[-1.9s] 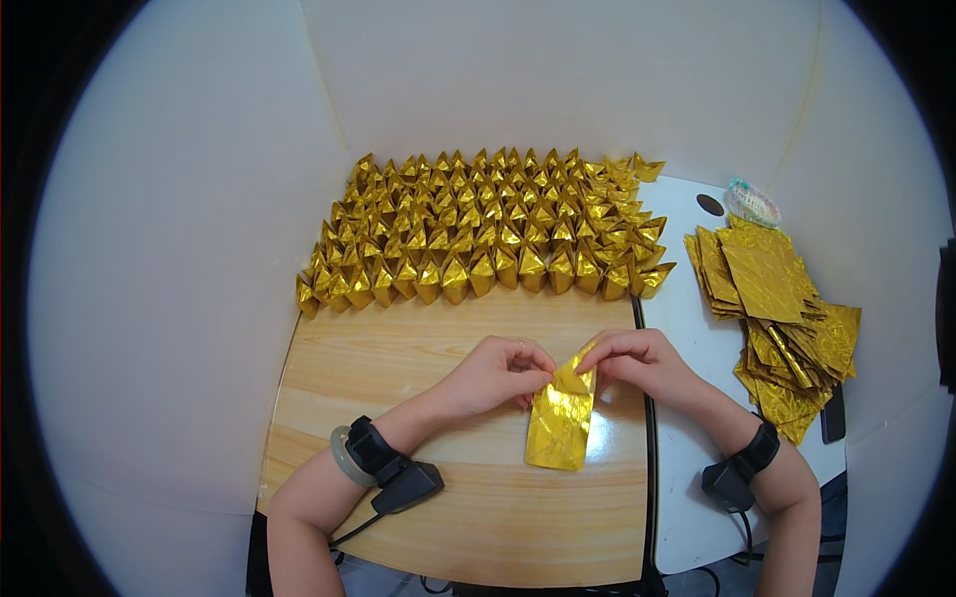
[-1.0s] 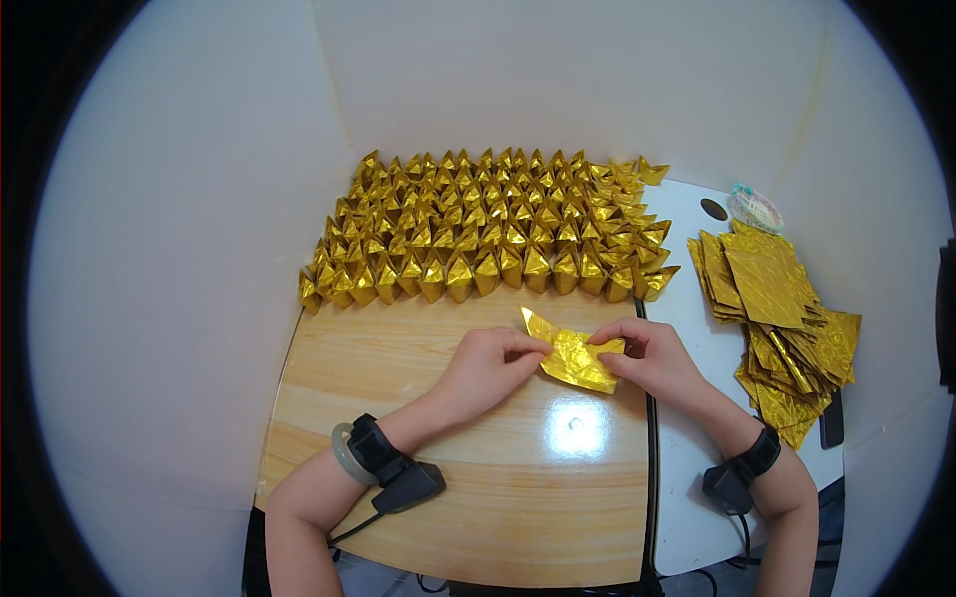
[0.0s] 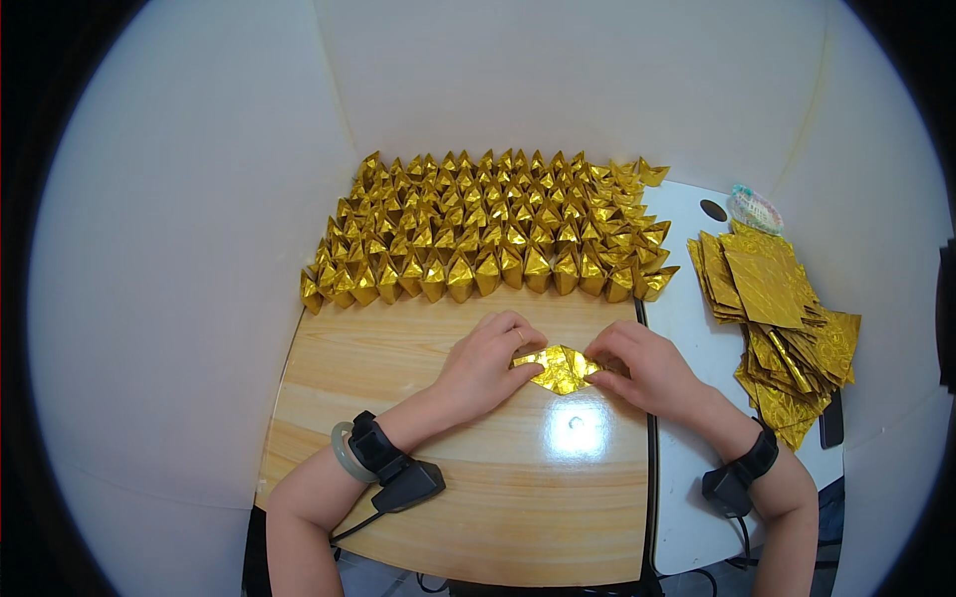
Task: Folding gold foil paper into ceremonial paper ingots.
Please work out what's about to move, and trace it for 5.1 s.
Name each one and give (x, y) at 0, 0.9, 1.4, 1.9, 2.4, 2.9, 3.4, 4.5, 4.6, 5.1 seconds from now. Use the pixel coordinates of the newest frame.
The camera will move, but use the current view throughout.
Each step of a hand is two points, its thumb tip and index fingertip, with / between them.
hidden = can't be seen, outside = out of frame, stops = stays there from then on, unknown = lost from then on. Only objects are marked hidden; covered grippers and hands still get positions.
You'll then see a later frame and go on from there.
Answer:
gold foil paper sheet: (562, 369) (571, 360) (567, 371) (563, 374) (565, 376) (567, 370) (569, 366) (574, 376) (573, 376) (577, 390)
left hand: (539, 371)/(542, 349) (541, 366)/(540, 349) (541, 389)/(560, 356) (540, 403)/(568, 347) (542, 423)/(558, 364) (541, 396)/(536, 384) (545, 378)/(533, 375) (557, 382)/(541, 363) (556, 388)/(542, 370) (556, 413)/(543, 403)
right hand: (592, 381)/(588, 357) (611, 360)/(602, 353) (600, 370)/(605, 361) (583, 402)/(594, 369) (595, 392)/(593, 369) (592, 391)/(595, 371) (591, 380)/(598, 369) (591, 379)/(596, 360) (593, 378)/(597, 360) (601, 401)/(607, 389)

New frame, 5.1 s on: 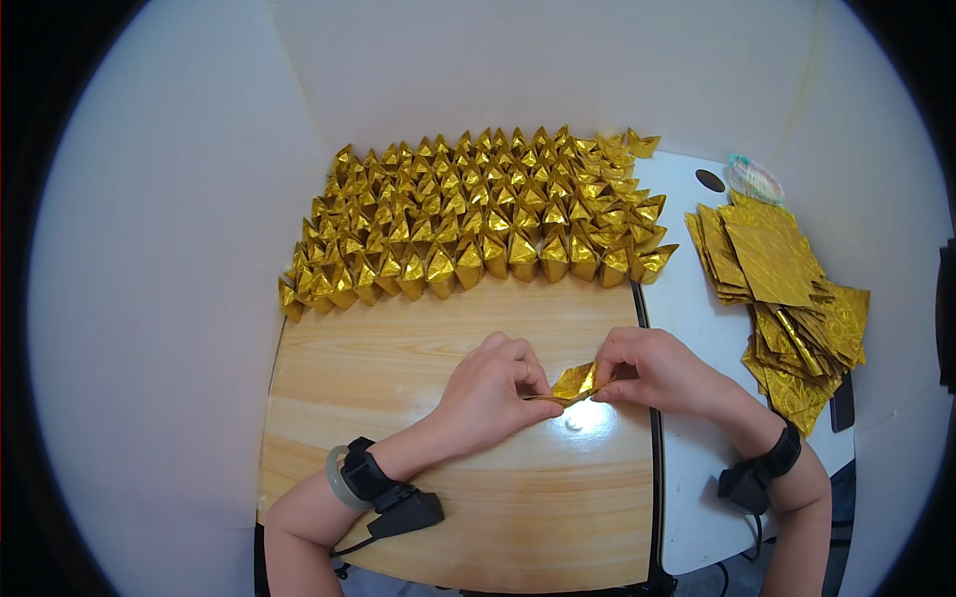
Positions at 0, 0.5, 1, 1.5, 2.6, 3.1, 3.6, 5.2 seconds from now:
gold foil paper sheet: (574, 384) (574, 378) (573, 374) (572, 375) (575, 369) (580, 368) (574, 364) (570, 370)
left hand: (553, 409)/(538, 400) (553, 384)/(532, 382) (554, 379)/(530, 375) (544, 384)/(548, 368) (545, 404)/(563, 381) (530, 387)/(563, 362) (526, 399)/(561, 365) (519, 392)/(560, 369)
right hand: (600, 394)/(605, 381) (594, 381)/(609, 372) (597, 380)/(610, 372) (594, 378)/(608, 371) (584, 380)/(605, 358) (594, 359)/(608, 344) (593, 374)/(606, 351) (624, 372)/(604, 354)

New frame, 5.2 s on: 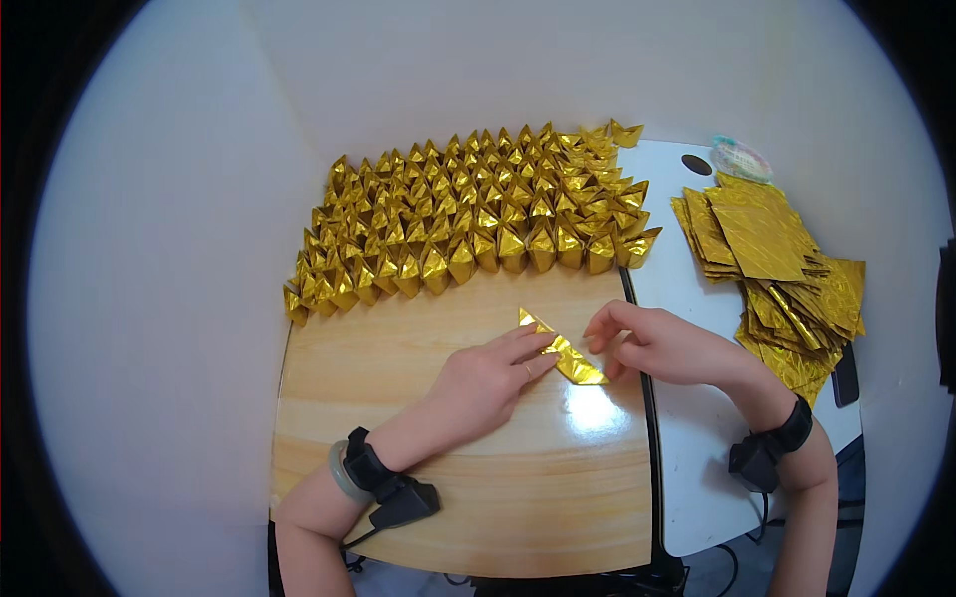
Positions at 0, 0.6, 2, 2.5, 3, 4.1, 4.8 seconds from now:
left hand: (517, 377)/(555, 353) (516, 370)/(557, 363) (519, 354)/(545, 320) (524, 346)/(536, 331) (525, 327)/(541, 329) (523, 364)/(547, 330) (510, 330)/(510, 320)
right hand: (617, 352)/(598, 336) (596, 383)/(571, 368) (578, 366)/(590, 350) (600, 368)/(571, 303) (585, 334)/(577, 326) (582, 349)/(560, 329) (592, 325)/(583, 302)

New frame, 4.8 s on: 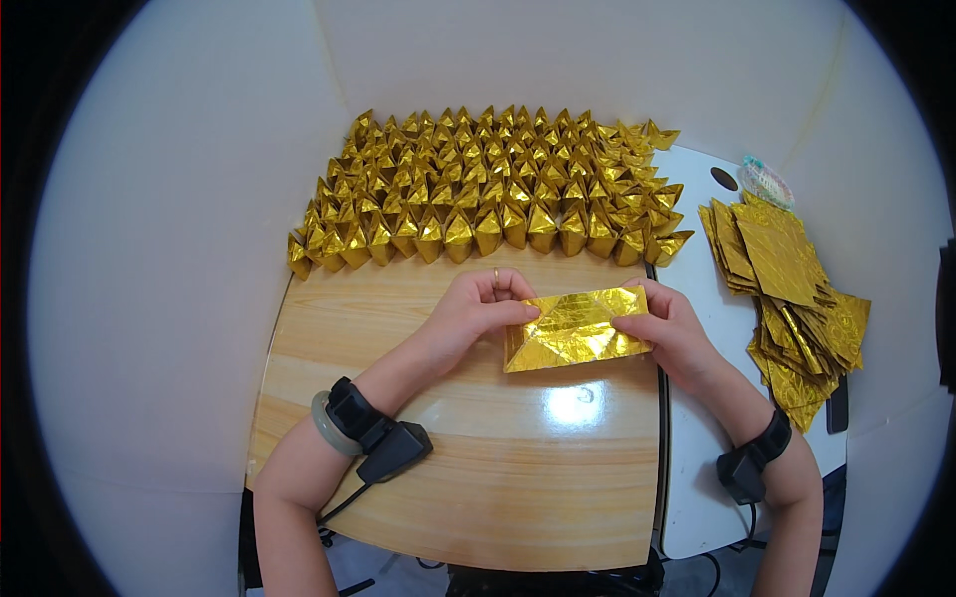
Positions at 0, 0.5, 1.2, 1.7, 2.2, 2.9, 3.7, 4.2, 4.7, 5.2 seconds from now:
gold foil paper sheet: (577, 328) (568, 330) (568, 325) (578, 311) (563, 315) (572, 356) (586, 362) (573, 360) (575, 360) (573, 351)
left hand: (533, 313)/(533, 303) (526, 338)/(534, 315) (525, 339)/(544, 299) (515, 312)/(538, 300) (504, 322)/(533, 330) (528, 367)/(544, 366) (539, 376)/(556, 363) (542, 360)/(547, 352) (544, 363)/(547, 329) (538, 381)/(544, 361)
right hand: (616, 320)/(608, 295) (626, 330)/(623, 280) (589, 357)/(610, 279) (618, 334)/(609, 296) (624, 338)/(606, 310) (582, 411)/(581, 383) (605, 354)/(610, 295) (606, 379)/(602, 361) (612, 387)/(614, 356) (625, 345)/(618, 336)

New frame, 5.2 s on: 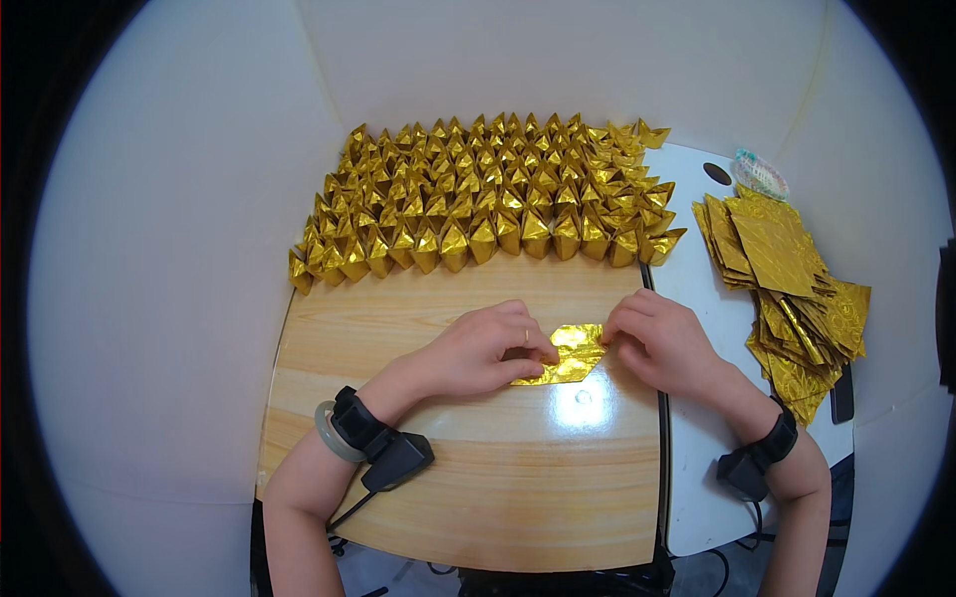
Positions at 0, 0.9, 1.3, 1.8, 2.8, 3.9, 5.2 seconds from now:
gold foil paper sheet: (572, 354) (577, 359) (573, 348) (570, 357) (587, 361) (569, 369) (579, 332)
left hand: (539, 385)/(544, 365) (551, 398)/(560, 354) (552, 355)/(533, 356) (552, 360)/(539, 343) (547, 375)/(580, 371) (533, 369)/(558, 372) (541, 347)/(552, 319)
right hand: (624, 346)/(616, 337) (609, 378)/(606, 348) (600, 345)/(606, 335) (598, 352)/(605, 339) (633, 385)/(604, 349) (585, 387)/(585, 370) (609, 332)/(606, 315)

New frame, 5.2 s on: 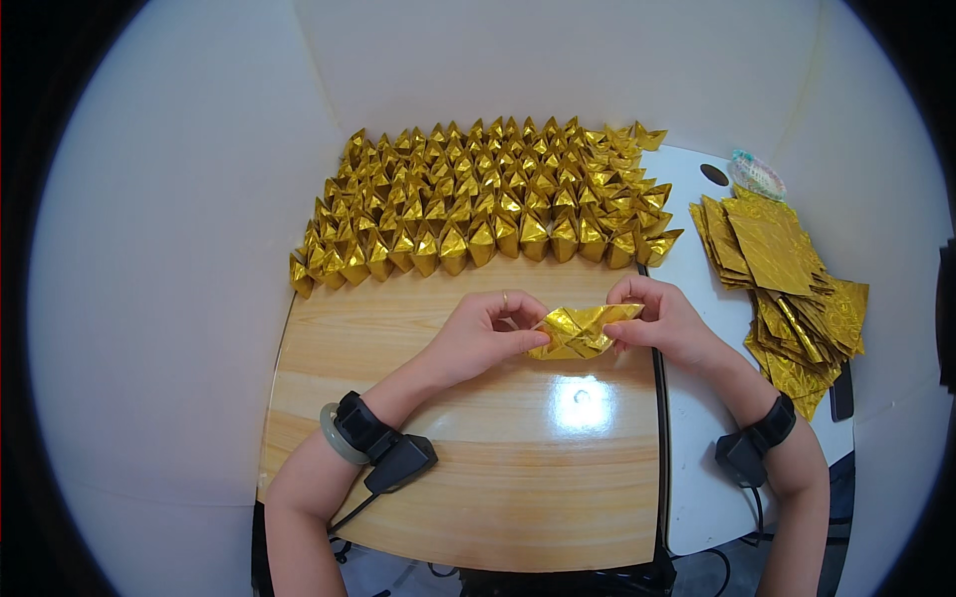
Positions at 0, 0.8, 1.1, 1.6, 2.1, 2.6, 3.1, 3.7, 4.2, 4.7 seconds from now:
gold foil paper sheet: (577, 333) (565, 350) (572, 358) (576, 351) (575, 357) (567, 357) stops
left hand: (539, 348)/(549, 320) (544, 354)/(567, 331) (527, 337)/(565, 333) (517, 335)/(525, 329) (517, 362)/(551, 342) (535, 375)/(519, 364) (525, 386)/(543, 347) (511, 387)/(554, 374) (538, 393)/(559, 382) (543, 393)/(563, 388)
right hand: (606, 332)/(603, 315) (606, 343)/(588, 320) (612, 338)/(591, 330) (603, 345)/(598, 338) (599, 360)/(590, 333) (609, 351)/(598, 329) (622, 335)/(608, 320) (624, 368)/(603, 353) (592, 357)/(590, 337) (595, 346)/(593, 328)

